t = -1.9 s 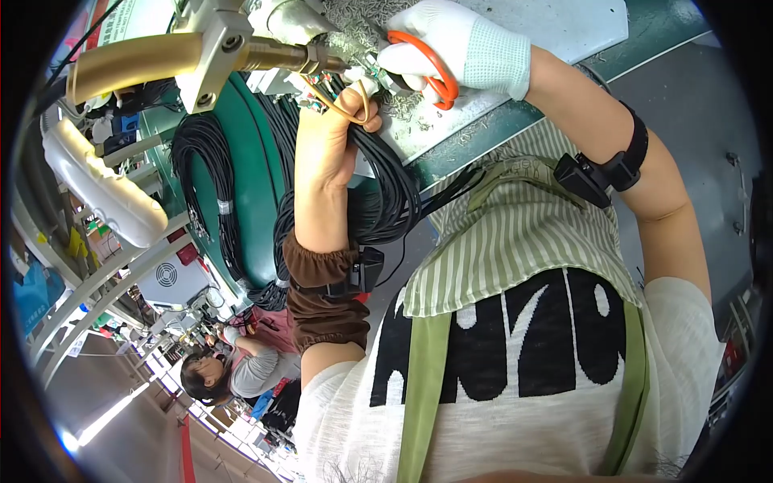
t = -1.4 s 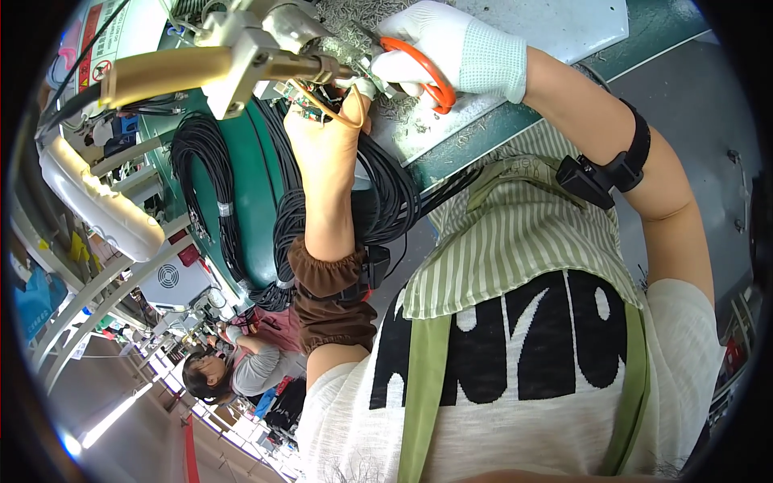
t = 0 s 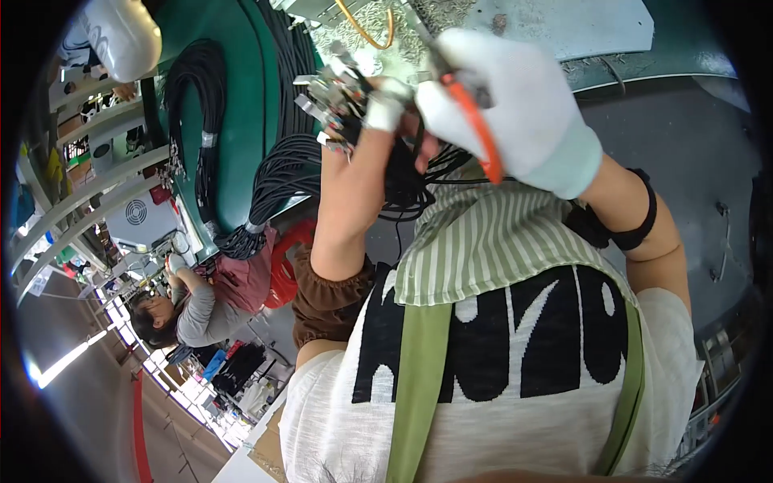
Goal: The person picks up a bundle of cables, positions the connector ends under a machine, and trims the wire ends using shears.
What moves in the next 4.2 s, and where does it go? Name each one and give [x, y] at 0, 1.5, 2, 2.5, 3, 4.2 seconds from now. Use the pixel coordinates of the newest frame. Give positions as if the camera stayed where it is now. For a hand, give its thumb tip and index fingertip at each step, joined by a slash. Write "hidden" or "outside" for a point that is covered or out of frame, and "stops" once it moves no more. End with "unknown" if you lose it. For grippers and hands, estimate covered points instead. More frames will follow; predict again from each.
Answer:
orange-handled shears: [459, 97] [480, 138] [494, 150] [509, 111] outside [562, 81]
bundle of black cables with metal connectors: [401, 187] [410, 190] [417, 189] [392, 181] [389, 138] [384, 163]
left hand: [372, 99]/[379, 85] [425, 117]/[399, 91] [430, 120]/[406, 90] [384, 91]/[380, 83] [374, 16]/[372, 23] [323, 83]/[341, 76]
right hand: [426, 103]/[429, 96] [485, 123]/[485, 97] [470, 148]/[476, 132] [476, 107]/[484, 108] outside/[427, 15] [536, 67]/[545, 55]

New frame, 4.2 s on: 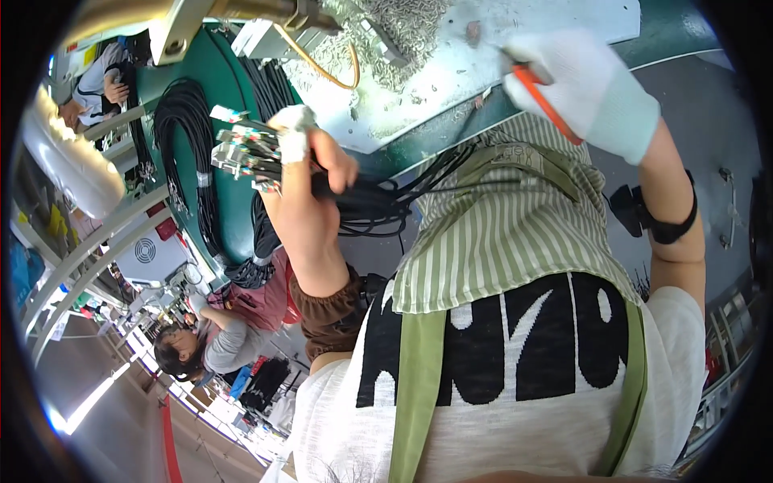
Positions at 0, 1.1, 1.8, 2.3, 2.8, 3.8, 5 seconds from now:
orange-handled shears: [534, 88] [541, 118] [470, 151] [467, 152] [468, 167] [397, 24] [403, 25]
bundle of black cables with metal connectors: [365, 203] [444, 209] [391, 211] [416, 204] [407, 214] [370, 189] [367, 189]
left hand: [296, 136]/[313, 123] [443, 155]/[424, 108] [380, 146]/[362, 116] [408, 135]/[379, 104] [393, 144]/[375, 122] [337, 67]/[333, 79] [316, 82]/[319, 80]
right hand: [505, 78]/[514, 63] [496, 170]/[525, 115] [442, 133]/[444, 96] [469, 127]/[473, 108] [437, 163]/[448, 152] [356, 48]/[397, 54] [365, 70]/[390, 45]

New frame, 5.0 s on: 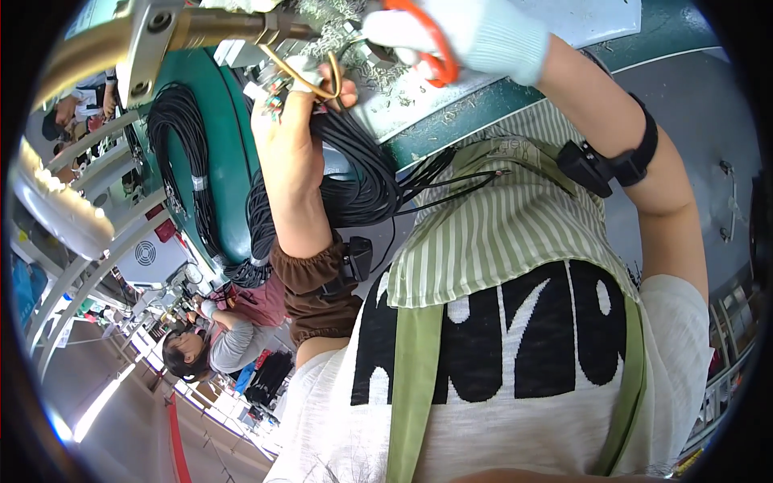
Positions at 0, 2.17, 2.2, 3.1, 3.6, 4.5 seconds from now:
orange-handled shears: [408, 10] [471, 163] [472, 163] [449, 47] [421, 18] [408, 9]
bundle of black cables with metal connectors: [370, 184] [393, 210] [383, 205] [373, 191] [374, 191] [362, 178]
left hand: [313, 71]/[317, 69] [403, 142]/[387, 113] [405, 145]/[393, 116] [330, 86]/[335, 85] [344, 54]/[333, 57] [313, 55]/[318, 57]
right hand: [367, 58]/[394, 31] [452, 156]/[461, 146] [450, 155]/[460, 146] [407, 59]/[432, 60] [363, 31]/[389, 48] [366, 28]/[411, 36]

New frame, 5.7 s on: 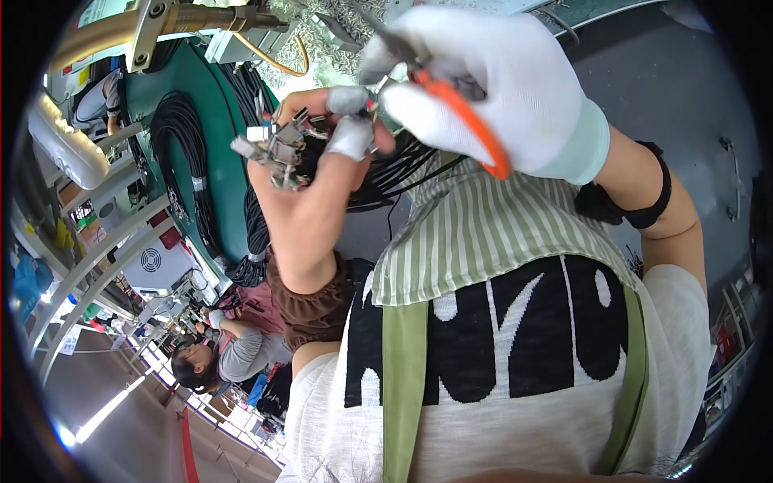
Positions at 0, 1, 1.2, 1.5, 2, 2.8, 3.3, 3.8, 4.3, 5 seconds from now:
orange-handled shears: [442, 94] [433, 102] [427, 128] [439, 136] [418, 129] [435, 115] [410, 129] [433, 135] [385, 14] [364, 6]
bundle of black cables with metal connectors: [377, 181] [378, 178] [379, 181] [399, 173] [383, 180] [369, 183] [365, 188] [368, 190] [338, 171] [345, 174]
left hand: [350, 122]/[337, 85] [361, 134]/[342, 104] [349, 122]/[327, 96] [371, 116]/[340, 85] [365, 115]/[344, 103] [356, 105]/[343, 96] [357, 118]/[347, 105] [361, 118]/[350, 103] [295, 50]/[303, 70] [321, 57]/[316, 68]
right hand: [395, 82]/[434, 70] [398, 116]/[402, 91] [411, 93]/[425, 73] [413, 121]/[429, 111] [414, 111]/[414, 93] [400, 139]/[415, 140] [408, 109]/[400, 84] [400, 141]/[415, 132] [333, 26]/[363, 34] [331, 30]/[368, 46]

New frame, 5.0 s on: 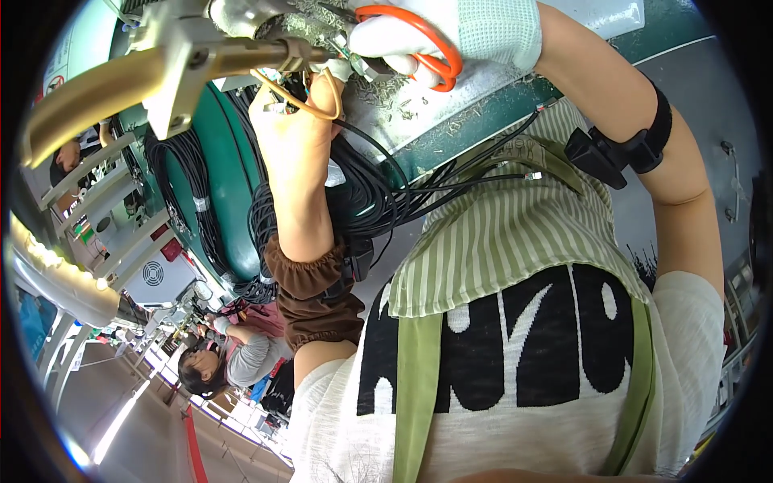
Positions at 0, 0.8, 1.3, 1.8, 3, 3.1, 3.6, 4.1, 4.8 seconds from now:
orange-handled shears: [389, 13] [381, 24] [380, 11] [383, 29] [436, 164] [459, 138] [514, 144] [454, 168] [464, 169]
bundle of black cables with metal connectors: [365, 198] [364, 194] [369, 190] [375, 203] [410, 237] [411, 234] [392, 238] [398, 220] [408, 208]
left hand: [334, 67]/[327, 79] [323, 83]/[319, 91] [335, 77]/[324, 79] [339, 88]/[325, 89] [419, 202]/[409, 162] [392, 196]/[369, 152] [427, 218]/[449, 206] [371, 157]/[348, 133] [382, 151]/[341, 131]
right hand: [350, 41]/[392, 60] [339, 56]/[376, 68] [340, 42]/[372, 58] [353, 59]/[385, 74] [416, 162]/[444, 131] [413, 165]/[438, 137] [472, 195]/[501, 209] [443, 140]/[425, 110] [436, 175]/[451, 161]

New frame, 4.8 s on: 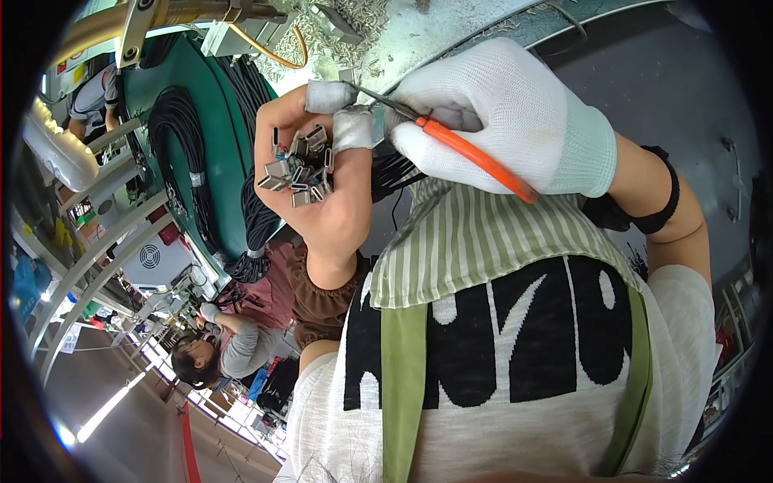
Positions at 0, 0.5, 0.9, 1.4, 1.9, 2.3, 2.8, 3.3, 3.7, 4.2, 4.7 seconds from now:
orange-handled shears: [440, 132] [441, 135] [427, 132] [386, 12] [380, 5] [370, 6] [370, 7] [363, 2] [372, 9] stops
bundle of black cables with metal connectors: [384, 171] [397, 171] [382, 174] [351, 177] [343, 174] [343, 178] [346, 170] [352, 167] [349, 173] [348, 175] [351, 168]
left hand: [360, 115]/[321, 95] [367, 121]/[345, 99] [363, 111]/[342, 98] [305, 65]/[308, 61] [313, 47]/[311, 60] [326, 57]/[317, 63] [316, 59]/[319, 59] [315, 42]/[318, 50] [329, 52]/[321, 65] [333, 56]/[325, 68] [316, 51]/[326, 55]
right hand: [410, 136]/[427, 125] [410, 132]/[417, 120] [403, 123]/[419, 109] [349, 30]/[381, 34] [324, 22]/[364, 42] [329, 28]/[367, 49] [333, 28]/[373, 24] [328, 20]/[372, 31] [328, 32]/[368, 44] [333, 32]/[368, 50] [336, 35]/[373, 29]

